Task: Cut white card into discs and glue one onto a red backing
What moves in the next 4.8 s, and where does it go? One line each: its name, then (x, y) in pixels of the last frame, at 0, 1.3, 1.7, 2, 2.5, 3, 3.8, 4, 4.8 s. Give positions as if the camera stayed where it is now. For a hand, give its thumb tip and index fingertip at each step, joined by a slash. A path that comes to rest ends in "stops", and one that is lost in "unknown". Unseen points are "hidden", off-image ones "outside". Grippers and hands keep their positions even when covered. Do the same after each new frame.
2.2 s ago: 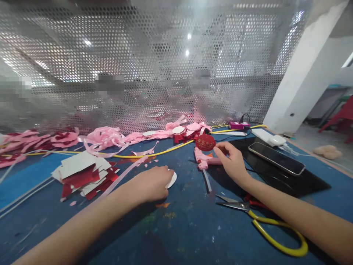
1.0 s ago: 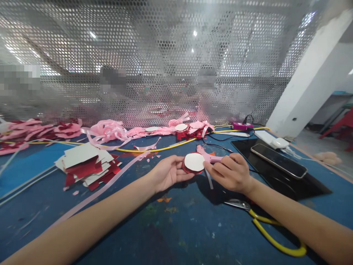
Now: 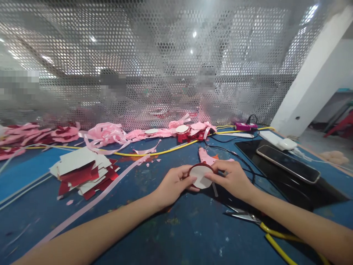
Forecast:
white card disc: (201, 177) (173, 155) (173, 158) (169, 156) (168, 156) (182, 164) (199, 190) (198, 191) (198, 180)
red backing disc: (201, 175) (173, 155) (173, 158) (170, 157) (168, 157) (182, 165) (199, 192) (198, 192) (198, 181)
pink hot glue gun: (207, 158) (207, 160) (208, 162) (210, 163) (214, 158) (213, 156) (212, 153) stops
left hand: (201, 178)/(205, 172) (171, 154)/(166, 153) (168, 152)/(167, 152) (165, 152)/(166, 151) (166, 154)/(165, 152) (189, 166)/(186, 160) (205, 190)/(209, 188) (202, 183)/(209, 190) (201, 177)/(206, 184)
right hand: (205, 174)/(212, 179) (222, 170)/(212, 157) (223, 169)/(212, 160) (223, 168)/(217, 162) (218, 163)/(217, 151) unknown

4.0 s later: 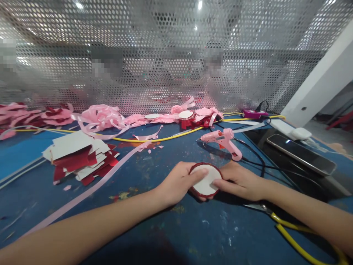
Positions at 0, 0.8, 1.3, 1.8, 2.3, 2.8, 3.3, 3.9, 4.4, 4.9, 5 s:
white card disc: (205, 180) (206, 169) (207, 162) (206, 164) (206, 164) (207, 163) (206, 165) (207, 163) (208, 161) (207, 169) (208, 169)
red backing disc: (205, 181) (206, 170) (207, 163) (206, 164) (206, 165) (207, 163) (206, 165) (207, 163) (208, 162) (207, 170) (208, 170)
left hand: (212, 172)/(218, 179) (210, 166)/(214, 173) (208, 178)/(213, 175) (209, 183)/(213, 177) (208, 184)/(215, 176) (205, 187)/(213, 176) (205, 187)/(213, 178) (210, 180)/(212, 179) (209, 183)/(211, 177) (207, 163)/(209, 176) (208, 164)/(209, 175)
right hand: (213, 184)/(222, 195) (213, 169)/(223, 187) (215, 164)/(220, 182) (214, 167)/(221, 186) (214, 167)/(222, 185) (214, 166)/(221, 183) (213, 167)/(220, 183) (213, 166)/(221, 182) (214, 165)/(222, 181) (215, 172)/(231, 187) (215, 171)/(231, 187)

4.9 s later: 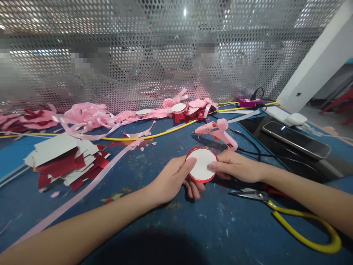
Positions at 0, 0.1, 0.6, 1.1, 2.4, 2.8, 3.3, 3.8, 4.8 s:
white card disc: (201, 164) (201, 164) (202, 175) (200, 177) (200, 171) (201, 174) (202, 171) (201, 169) (201, 175)
red backing disc: (201, 165) (202, 165) (203, 176) (201, 178) (202, 174) (203, 177) (204, 174) (201, 172) (200, 178)
left hand: (200, 158)/(204, 171) (201, 159)/(204, 170) (207, 169)/(210, 172) (205, 167)/(209, 171) (211, 181)/(208, 167) (210, 178)/(208, 172) (205, 167)/(205, 173) (216, 205)/(208, 156) (213, 206)/(205, 164)
right hand: (209, 166)/(226, 180) (209, 166)/(227, 180) (211, 177)/(227, 183) (209, 181)/(223, 183) (207, 169)/(216, 181) (207, 174)/(219, 180) (206, 167)/(217, 179) (207, 163)/(215, 179) (275, 134)/(264, 122)

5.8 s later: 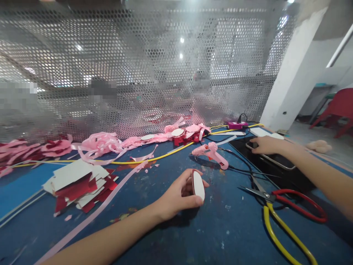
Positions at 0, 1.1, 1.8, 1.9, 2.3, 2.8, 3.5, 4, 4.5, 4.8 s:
white card disc: (199, 186) (204, 192) (209, 195) stops
red backing disc: (196, 186) (201, 192) hidden hidden hidden hidden hidden hidden hidden hidden
small pink ribbon scraps: (149, 168) (149, 168) (149, 168) (149, 168) (149, 168) (150, 171) (156, 177) (160, 181) stops
left hand: (205, 202)/(202, 178) (208, 213)/(208, 185) (210, 211)/(204, 174) (195, 197)/(195, 175) (157, 185)/(147, 168) (156, 177)/(148, 162) (168, 173)/(173, 172) (152, 159)/(154, 159) (158, 149)/(156, 148) (161, 145)/(158, 144)
right hand: (251, 149)/(249, 146) (229, 151)/(227, 154) (229, 151)/(229, 153) stops

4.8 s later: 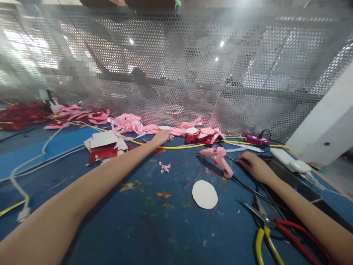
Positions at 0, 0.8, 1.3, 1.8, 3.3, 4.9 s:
long pink ribbon strip: (107, 173) (107, 173) (107, 173) (107, 173) (107, 173) (96, 189)
left hand: (173, 137)/(172, 135) (175, 132)/(173, 129) (165, 146)/(165, 148) (169, 158)/(174, 162) (175, 178)/(178, 169) unknown

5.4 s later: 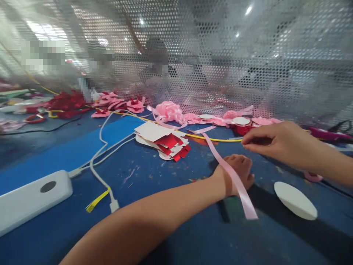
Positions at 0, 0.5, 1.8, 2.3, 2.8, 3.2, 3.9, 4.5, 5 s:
left hand: (253, 175)/(252, 167) (269, 187)/(253, 157) (266, 188)/(255, 167) (268, 185)/(258, 163) (239, 258)/(248, 222) (166, 171)/(164, 167) (227, 160)/(217, 163) (223, 160)/(227, 160) (226, 163)/(224, 163)
right hand: (246, 146)/(244, 147) (243, 143)/(236, 145) (223, 139)/(222, 143) unknown

